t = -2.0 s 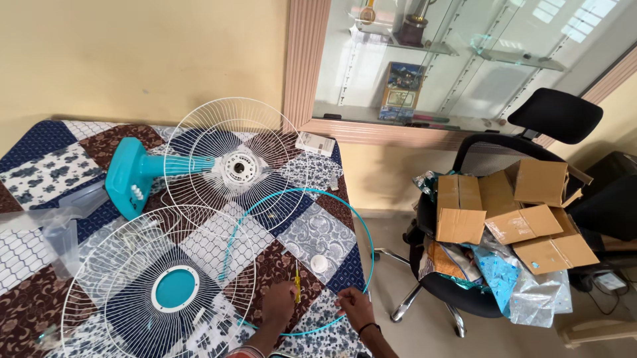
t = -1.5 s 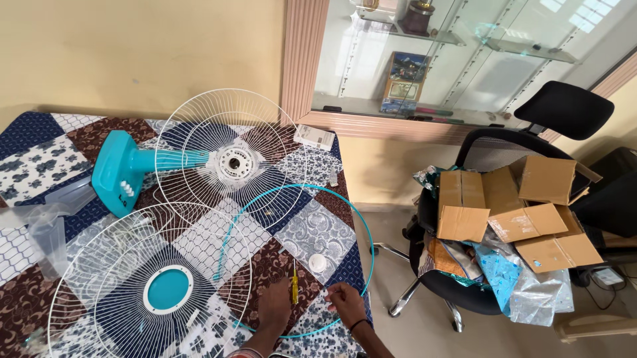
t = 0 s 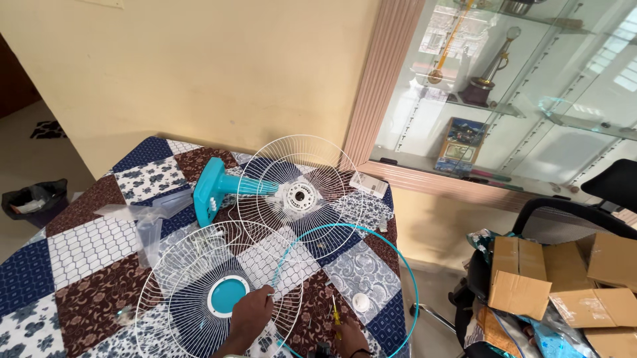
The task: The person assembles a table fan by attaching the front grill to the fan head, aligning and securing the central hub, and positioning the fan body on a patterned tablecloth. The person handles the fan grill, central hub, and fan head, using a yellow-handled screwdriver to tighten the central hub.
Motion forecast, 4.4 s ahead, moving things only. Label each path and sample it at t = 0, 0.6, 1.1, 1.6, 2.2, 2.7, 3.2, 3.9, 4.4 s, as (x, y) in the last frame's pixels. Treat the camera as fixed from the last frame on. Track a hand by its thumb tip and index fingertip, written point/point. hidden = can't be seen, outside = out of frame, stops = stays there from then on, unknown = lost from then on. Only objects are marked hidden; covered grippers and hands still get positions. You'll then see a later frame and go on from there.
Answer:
yellow-handled screwdriver: (336, 316) (350, 307) (332, 286) (251, 278) (226, 274) (242, 279) (239, 275) (236, 272) (232, 267)
left hand: (272, 298)/(271, 292) (277, 304)/(276, 297) (261, 305)/(261, 298) (206, 299)/(206, 291) (186, 300)/(189, 294) (197, 296)/(197, 289) (204, 295)/(203, 288) (211, 298)/(210, 289) (195, 293)/(194, 284)
right hand: (335, 339)/(329, 325) (357, 310)/(354, 303) (344, 286)/(343, 286) (269, 265)/(272, 277) (241, 278)/(245, 270) (254, 276)/(261, 270) (247, 270)/(252, 266) (245, 268)/(251, 262) (240, 264)/(248, 261)

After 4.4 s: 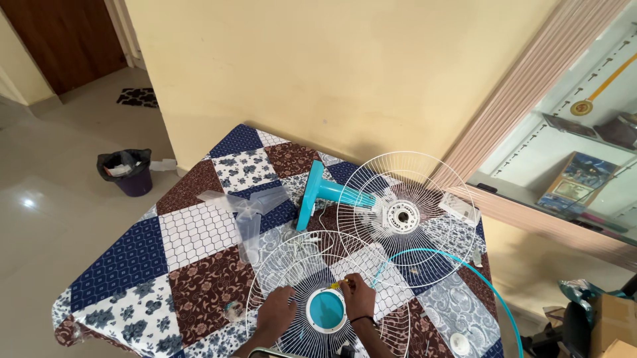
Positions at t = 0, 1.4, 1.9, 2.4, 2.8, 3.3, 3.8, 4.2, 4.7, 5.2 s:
right hand: (340, 282)/(346, 280) (333, 283)/(338, 281) (340, 282)/(334, 279) (336, 286)/(327, 282) (342, 284)/(340, 283) (339, 286)/(340, 284) (331, 293)/(330, 293) (346, 280)/(348, 281) (342, 291)/(346, 291) (341, 294)/(346, 298)

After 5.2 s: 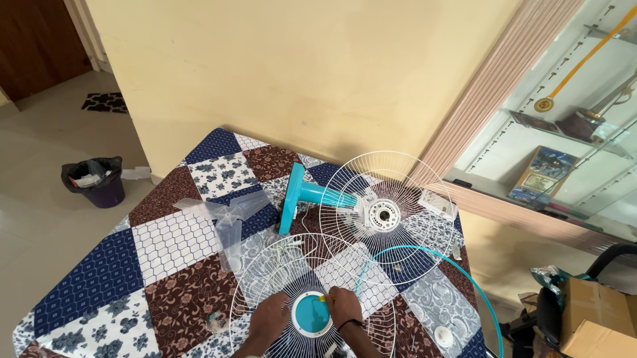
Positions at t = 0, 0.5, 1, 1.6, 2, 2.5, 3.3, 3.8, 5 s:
yellow-handled screwdriver: (322, 298) (321, 292) (320, 293) (316, 290) stops
left hand: (286, 309)/(285, 301) (284, 308)/(284, 299) (282, 307)/(281, 297) (281, 306)/(280, 298) (281, 307)/(280, 298) (298, 319)/(301, 306) (292, 336)/(302, 322) (290, 341)/(301, 324) (293, 331)/(301, 324)
right hand: (326, 295)/(331, 299) (326, 289)/(330, 292) (325, 291)/(330, 295) (319, 289)/(323, 290) (324, 288)/(323, 287) (320, 289)/(324, 290) (321, 286)/(320, 286) stops

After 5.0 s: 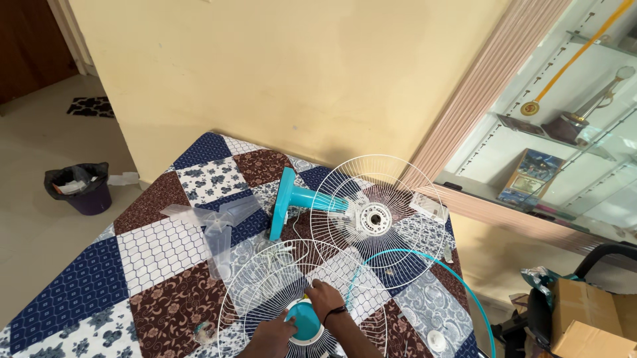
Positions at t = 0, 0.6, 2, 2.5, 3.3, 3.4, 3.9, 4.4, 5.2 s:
yellow-handled screwdriver: (307, 294) (303, 296) (310, 296) (312, 295) (402, 344) (404, 356) outside outside outside
left hand: (286, 340)/(294, 333) (284, 343)/(293, 333) (280, 345)/(290, 335) (283, 344)/(291, 333) (331, 329)/(330, 324) (334, 335)/(335, 329) (332, 324)/(339, 300) (317, 304)/(326, 283) (280, 317)/(281, 315)
right hand: (313, 298)/(309, 295) (305, 297)/(306, 294) (317, 302)/(313, 295) (317, 304)/(312, 295) (408, 355)/(415, 353) outside outside (387, 304)/(395, 290) (325, 318)/(326, 311)

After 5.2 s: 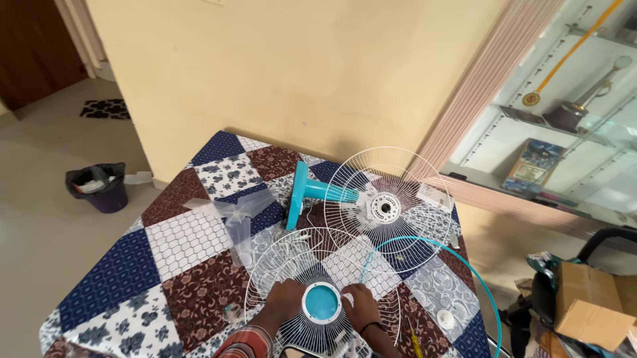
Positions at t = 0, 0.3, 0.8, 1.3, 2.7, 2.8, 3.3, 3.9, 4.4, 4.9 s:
left hand: (300, 299)/(300, 298) (307, 291)/(310, 287) (314, 285)/(313, 287) (314, 293)/(311, 289) (304, 300)/(303, 279) (296, 298)/(297, 285) (285, 294)/(286, 289) (287, 296)/(287, 290) (281, 294)/(283, 287) (281, 293)/(283, 285)
right hand: (343, 299)/(344, 293) (339, 299)/(339, 295) (336, 289)/(335, 287) (340, 291)/(339, 289) (330, 294)/(328, 292) (324, 294)/(324, 289) (320, 298)/(313, 286) (324, 298)/(315, 285) (315, 288)/(310, 282) (315, 280)/(316, 281)

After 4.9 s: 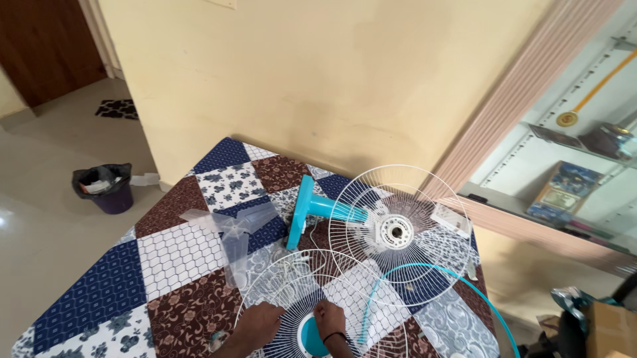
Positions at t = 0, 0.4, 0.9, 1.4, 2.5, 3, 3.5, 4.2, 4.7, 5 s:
white wire front fan grill: (318, 334) (320, 334) (314, 333) (314, 333) (314, 333) (314, 333) (314, 333) (323, 337) (351, 308) (382, 279)
left hand: (278, 322)/(281, 313) (305, 326)/(309, 317) (386, 352)/(389, 347) outside outside/(412, 356) outside/(418, 352) outside/(385, 352) (319, 348)/(315, 325) (289, 322)/(280, 302) (293, 336)/(280, 321)
right hand: (316, 308)/(317, 310) (342, 310)/(342, 308) (392, 348)/(403, 335) outside outside outside outside/(426, 357) (394, 348)/(395, 357) (429, 352)/(417, 348) (453, 355)/(439, 349)

